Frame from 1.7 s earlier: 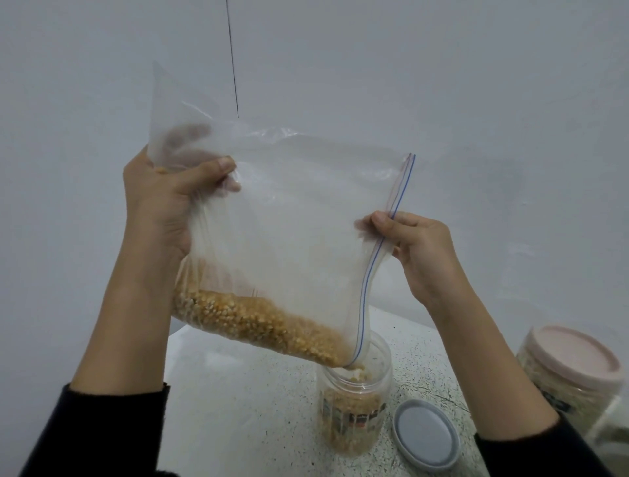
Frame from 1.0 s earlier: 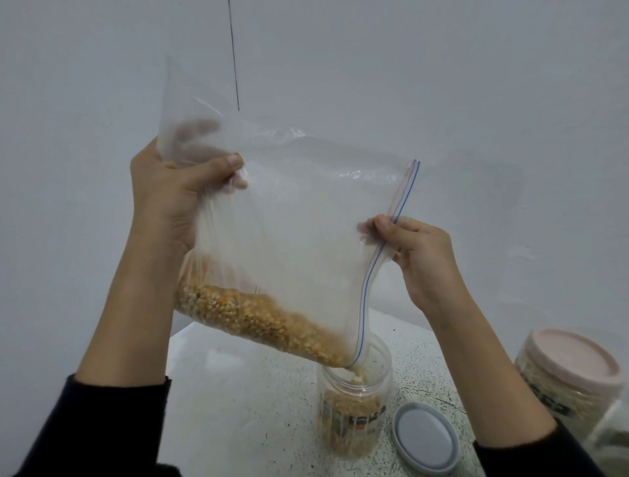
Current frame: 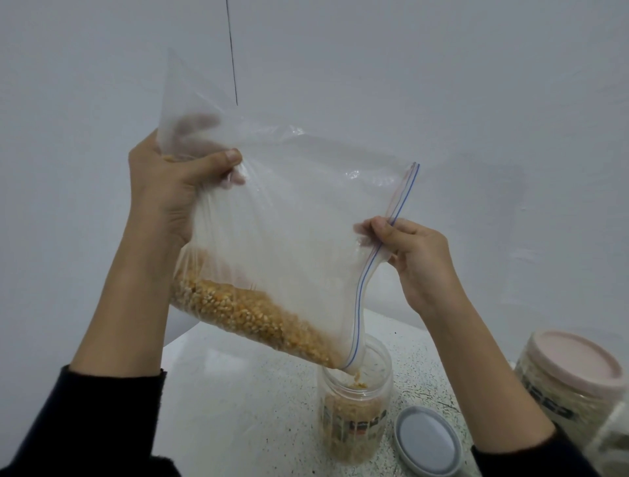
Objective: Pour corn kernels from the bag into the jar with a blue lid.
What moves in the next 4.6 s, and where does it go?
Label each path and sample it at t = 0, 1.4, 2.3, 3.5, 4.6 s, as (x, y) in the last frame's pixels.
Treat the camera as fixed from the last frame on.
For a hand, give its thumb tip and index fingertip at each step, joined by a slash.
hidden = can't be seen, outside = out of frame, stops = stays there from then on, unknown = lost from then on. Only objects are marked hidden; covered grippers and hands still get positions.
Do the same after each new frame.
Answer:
clear zip-top plastic bag: (285, 233) (285, 237) (269, 265) (266, 274) (259, 279)
yellow corn kernels: (255, 318) (256, 323) (253, 347) (265, 346) (252, 348)
left hand: (240, 156)/(219, 122) (238, 166)/(220, 138) (217, 206)/(202, 186) (259, 200)/(247, 196) (160, 297)/(181, 291)
right hand: (373, 222)/(365, 223) (377, 220)/(368, 222) (341, 194)/(342, 195) (259, 221)/(281, 226) (259, 229)/(275, 225)

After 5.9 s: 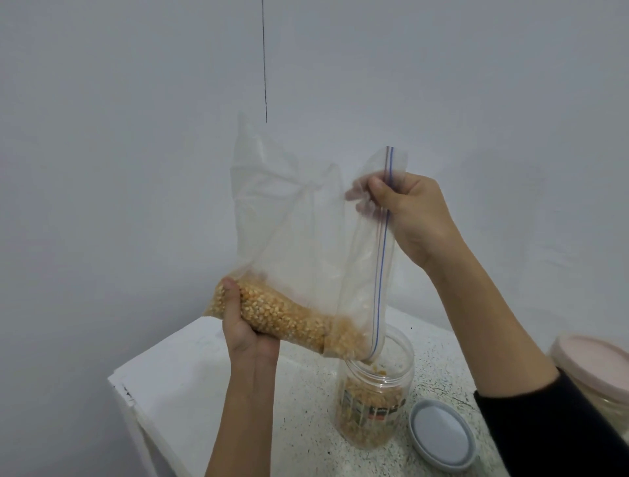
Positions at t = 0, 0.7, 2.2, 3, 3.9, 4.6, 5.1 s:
clear zip-top plastic bag: (305, 251) (318, 231) (326, 227) (320, 222) (323, 223) (319, 221) (324, 217)
yellow corn kernels: (287, 320) (281, 310) (285, 299) (278, 296) (282, 300) (278, 298) (281, 294)
left hand: (231, 274)/(252, 273) (210, 256)/(232, 258) (206, 236)/(226, 237) (197, 234)/(217, 233) (191, 241)/(218, 239) (188, 241)/(223, 231) (179, 230)/(220, 229)
right hand: (370, 183)/(355, 187) (434, 178)/(415, 180) (458, 194)/(440, 193) (448, 185)/(431, 184) (456, 185)/(439, 182) (455, 185)/(440, 183) (460, 187)/(448, 186)

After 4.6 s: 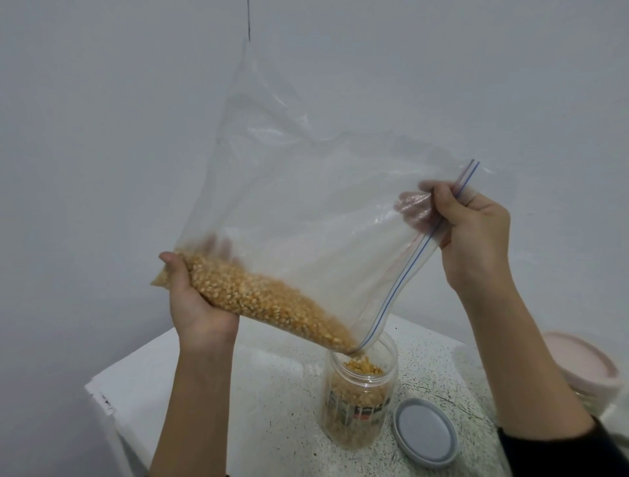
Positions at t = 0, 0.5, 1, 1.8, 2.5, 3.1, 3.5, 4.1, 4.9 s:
clear zip-top plastic bag: (305, 222) (309, 218) (316, 218) (314, 222) (311, 226) (311, 228) (311, 232) (312, 234) (316, 236)
yellow corn kernels: (263, 300) (266, 296) (274, 296) (275, 302) (271, 307) stops
left hand: (171, 242)/(207, 233) (161, 231)/(204, 231) (176, 229)/(214, 229) (177, 225)/(209, 228) (170, 223)/(205, 227) (171, 230)/(204, 233) (191, 239)/(208, 238) (161, 247)/(202, 235) (155, 256)/(200, 231)
right hand: (436, 188)/(421, 186) (441, 190)/(429, 188) (445, 190)/(431, 189) (443, 194)/(431, 193) (441, 203)/(428, 202) (438, 200)/(424, 200) (435, 203)/(421, 203) stops

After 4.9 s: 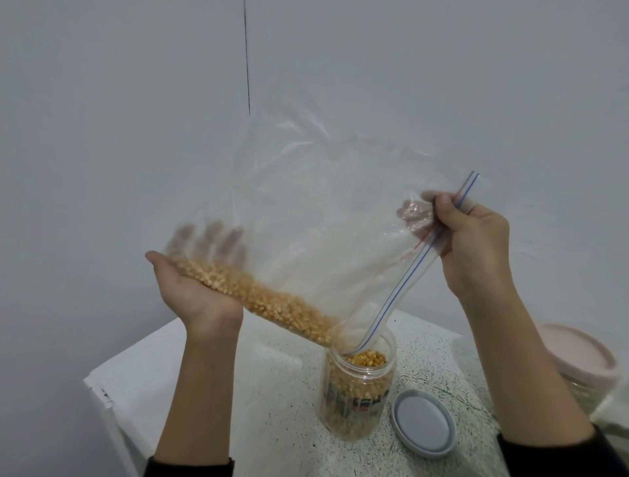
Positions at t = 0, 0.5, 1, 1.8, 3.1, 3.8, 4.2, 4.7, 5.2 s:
clear zip-top plastic bag: (314, 228) (316, 225) (319, 216) (329, 217) (335, 239) (336, 240) (341, 247) (344, 245) (342, 239)
yellow corn kernels: (265, 301) (269, 301) (279, 300) (297, 307) (300, 314) (302, 316) (310, 319) (310, 320) (300, 310)
left hand: (151, 249)/(197, 223) (172, 229)/(202, 222) (196, 218)/(209, 216) (205, 228)/(218, 227) (208, 243)/(209, 243) (202, 240)/(208, 244) (232, 263)/(254, 263) (246, 279)/(277, 269) (238, 259)/(255, 253)
right hand: (436, 196)/(424, 196) (437, 196)/(426, 194) (445, 189)/(433, 188) (454, 186)/(441, 185) (444, 199)/(434, 197) (446, 198)/(435, 198) (440, 200)/(428, 198) (441, 201)/(429, 199) (453, 200)/(442, 198)

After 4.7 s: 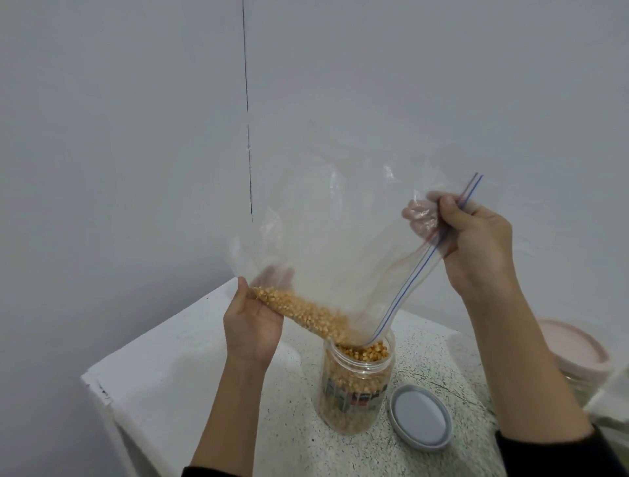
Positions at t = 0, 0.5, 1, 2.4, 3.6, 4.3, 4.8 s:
clear zip-top plastic bag: (344, 242) (342, 235) (340, 233) (361, 257) (369, 251) (378, 256) (381, 256)
yellow corn kernels: (310, 316) (300, 306) (301, 306) (313, 316) (348, 346) (351, 382) (351, 382)
left hand: (245, 276)/(277, 265) (238, 256)/(256, 249) (233, 241)/(248, 236) (278, 274)/(297, 262) (265, 251)/(299, 256) (318, 308)/(330, 293) (334, 290)/(331, 281)
right hand: (440, 199)/(428, 196) (451, 197)/(441, 195) (454, 199)/(445, 196) (455, 206)/(444, 203) (467, 215)/(455, 210) (469, 224)/(461, 218) (476, 226)/(469, 220)

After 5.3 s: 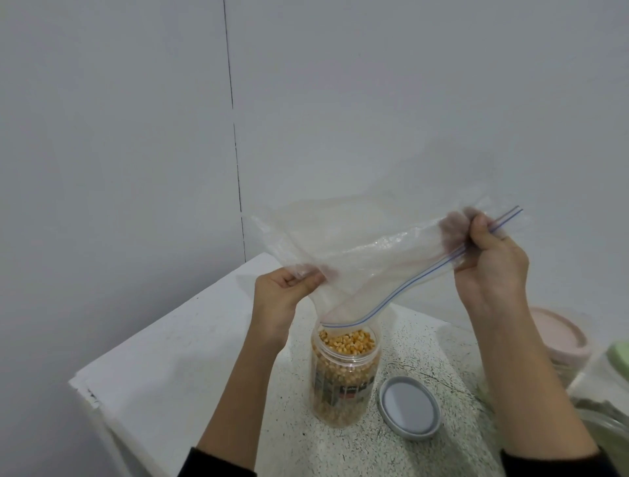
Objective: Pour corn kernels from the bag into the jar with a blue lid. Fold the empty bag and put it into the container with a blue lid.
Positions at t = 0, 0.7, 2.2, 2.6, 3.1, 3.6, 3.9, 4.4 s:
clear zip-top plastic bag: (374, 251) (445, 178) outside outside outside outside outside outside
left hand: (323, 276)/(323, 267) (288, 169)/(298, 156) outside outside outside outside outside outside
right hand: (472, 215)/(464, 208) (555, 174)/(587, 135) outside outside outside outside outside outside

